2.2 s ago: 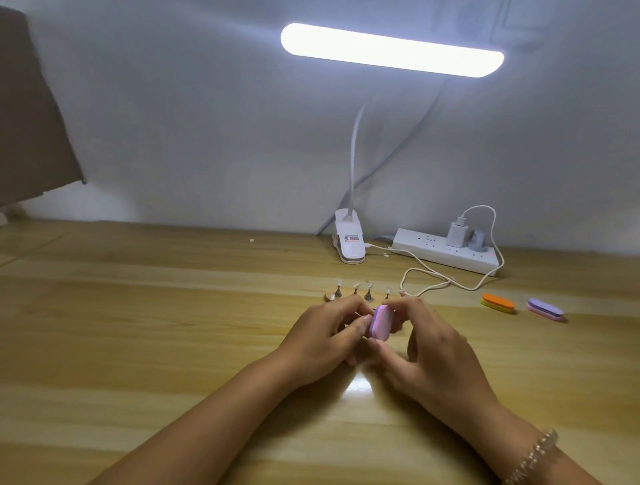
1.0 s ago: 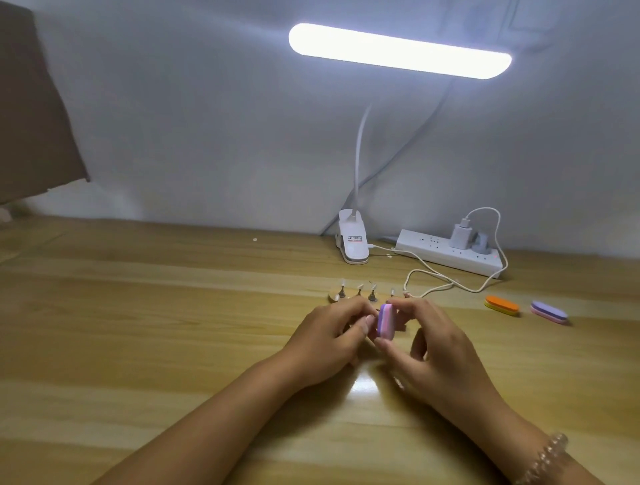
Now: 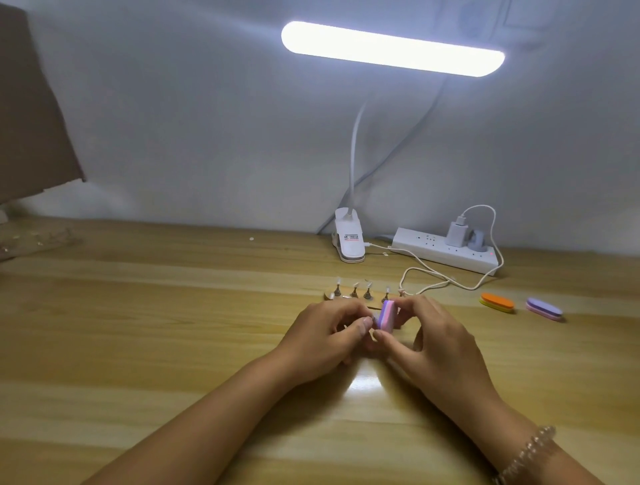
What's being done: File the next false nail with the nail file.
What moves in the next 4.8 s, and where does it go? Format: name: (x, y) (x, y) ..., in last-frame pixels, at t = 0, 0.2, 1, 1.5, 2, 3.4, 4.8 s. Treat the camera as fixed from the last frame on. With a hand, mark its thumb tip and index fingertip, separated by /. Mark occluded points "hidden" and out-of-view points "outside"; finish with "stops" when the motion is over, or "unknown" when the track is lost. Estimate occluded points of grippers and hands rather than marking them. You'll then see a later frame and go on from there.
pink and purple nail buffer: (387, 316) (387, 315) (374, 325) (385, 313) (376, 319) (395, 304) (398, 304)
right hand: (373, 339)/(387, 317) (374, 335)/(391, 316) (364, 350)/(378, 323) (372, 326)/(383, 309) (365, 334)/(376, 312) (389, 318)/(393, 297) (387, 321)/(398, 298)

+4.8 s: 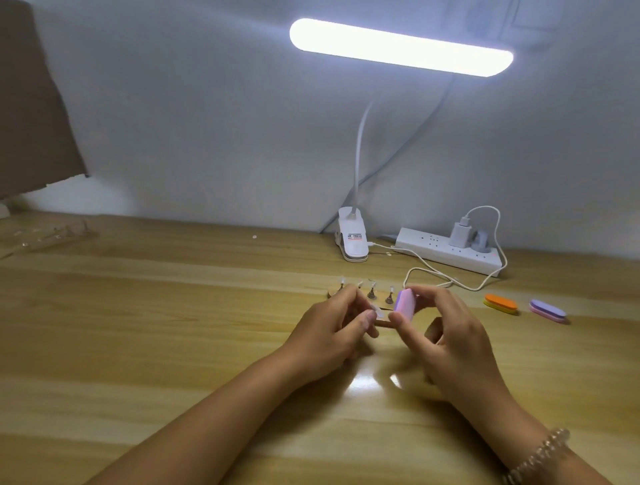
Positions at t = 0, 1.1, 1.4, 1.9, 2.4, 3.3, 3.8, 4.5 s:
pink and purple nail buffer: (404, 304) (378, 315) (382, 309) (381, 310) (395, 299) (379, 311) (398, 295) (386, 310)
left hand: (370, 312)/(372, 317) (363, 314)/(379, 316) (363, 317)/(383, 315) (368, 314)/(377, 318) (373, 317)/(376, 319) (365, 311)/(380, 318) (370, 313)/(384, 322) (363, 307)/(381, 314)
right hand: (392, 321)/(404, 298) (362, 329)/(385, 307) (367, 323)/(386, 304) (373, 318)/(382, 300) (379, 309)/(395, 294) (367, 334)/(375, 297) (381, 315)/(397, 286) (370, 331)/(384, 302)

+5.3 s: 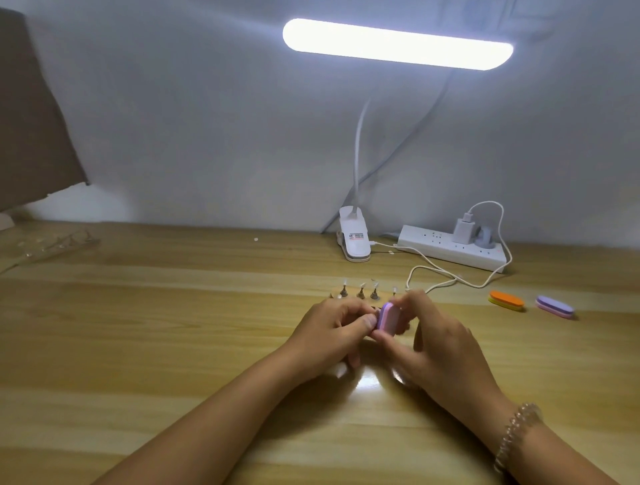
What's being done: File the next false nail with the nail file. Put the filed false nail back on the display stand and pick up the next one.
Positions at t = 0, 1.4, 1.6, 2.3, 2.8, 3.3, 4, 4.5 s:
pink and purple nail buffer: (388, 319) (386, 317) (392, 317) (413, 328) (430, 322) (424, 325) (403, 341) (406, 338)
false nail on metal holder: (377, 313) (375, 315) (374, 304) (385, 314) (400, 306) (395, 312) (375, 327) (371, 323)
false nail on metal holder: hidden hidden hidden hidden (358, 309) (358, 309) (358, 326) (351, 309)
left hand: (373, 317)/(383, 328) (368, 315)/(379, 323) (366, 309)/(378, 316) (379, 317)/(382, 316) (355, 307)/(338, 280) (361, 327)/(359, 312) (374, 337)/(372, 320) (365, 322)/(366, 298)
right hand: (375, 338)/(394, 314) (373, 338)/(384, 307) (381, 331)/(387, 309) (377, 327)/(387, 315) (397, 316)/(399, 308) (393, 323)/(392, 310) (372, 343)/(374, 327) (377, 335)/(382, 330)

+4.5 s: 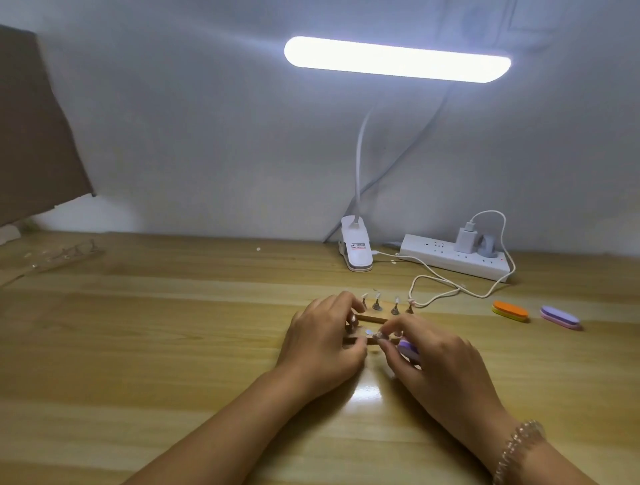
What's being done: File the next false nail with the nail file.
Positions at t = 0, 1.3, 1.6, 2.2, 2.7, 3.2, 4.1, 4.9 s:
pink and purple nail buffer: (408, 350) (389, 324) (391, 330) (391, 335) (399, 327) (395, 331) (399, 321) (384, 334)
false nail on metal holder: (353, 321) (377, 324) (379, 335) (375, 337) (383, 337) hidden hidden hidden
left hand: (367, 333)/(368, 309) (368, 325)/(382, 330) (374, 333)/(385, 337) (367, 334)/(386, 337) (375, 339)/(380, 345) stops
right hand: (379, 347)/(384, 342) (385, 341)/(385, 318) (374, 349)/(398, 327) (372, 354)/(406, 335) (385, 343)/(408, 325) (375, 344)/(405, 336) (384, 334)/(403, 319) (372, 345)/(384, 325)

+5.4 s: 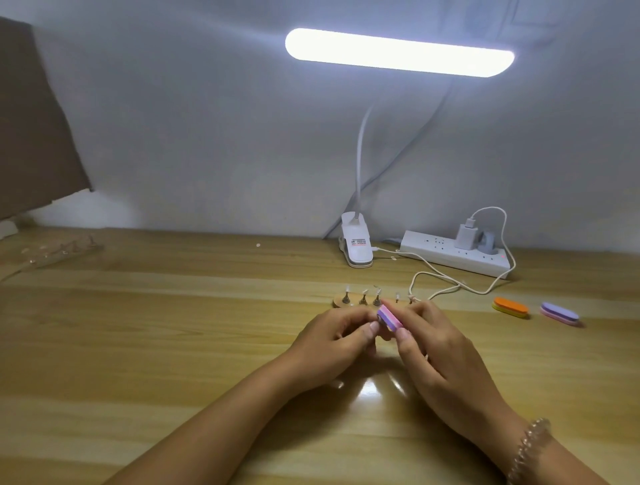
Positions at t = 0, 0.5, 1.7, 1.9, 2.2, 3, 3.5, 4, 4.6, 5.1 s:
pink and purple nail buffer: (389, 319) (386, 332) (400, 315) (394, 320) (396, 320) (385, 323) (381, 333) stops
left hand: (377, 323)/(392, 332) (377, 330)/(386, 339) (375, 328)/(390, 337) (372, 332)/(388, 337) (373, 335)/(387, 339) (370, 330)/(389, 335) (369, 329)/(385, 335) (377, 329)/(388, 337) (370, 328)/(384, 336) (368, 332)/(385, 338)
right hand: (394, 329)/(374, 295) (376, 351)/(390, 327) (391, 335)/(396, 309) (385, 340)/(389, 312) (386, 341)/(392, 315) (376, 346)/(386, 317) (370, 355)/(387, 326) (368, 353)/(388, 330) (369, 348)/(392, 330) (368, 354)/(386, 329)

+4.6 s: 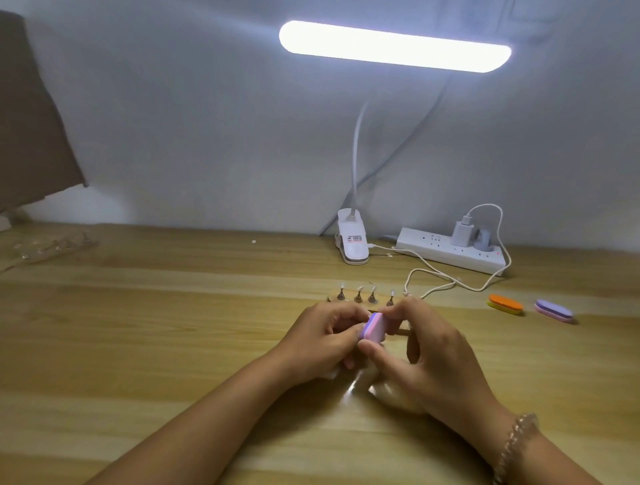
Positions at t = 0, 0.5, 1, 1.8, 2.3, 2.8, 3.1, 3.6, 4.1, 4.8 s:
pink and purple nail buffer: (373, 328) (372, 332) (383, 316) (379, 330) (377, 334) (383, 325) (379, 328) (390, 317) (385, 317) (381, 323)
right hand: (362, 344)/(385, 327) (361, 350)/(380, 325) (369, 333)/(387, 313) (362, 347)/(387, 329) (360, 345)/(385, 330) (366, 340)/(388, 323) (363, 343)/(383, 325) (377, 326)/(389, 312) (371, 335)/(388, 312) (367, 346)/(382, 317)

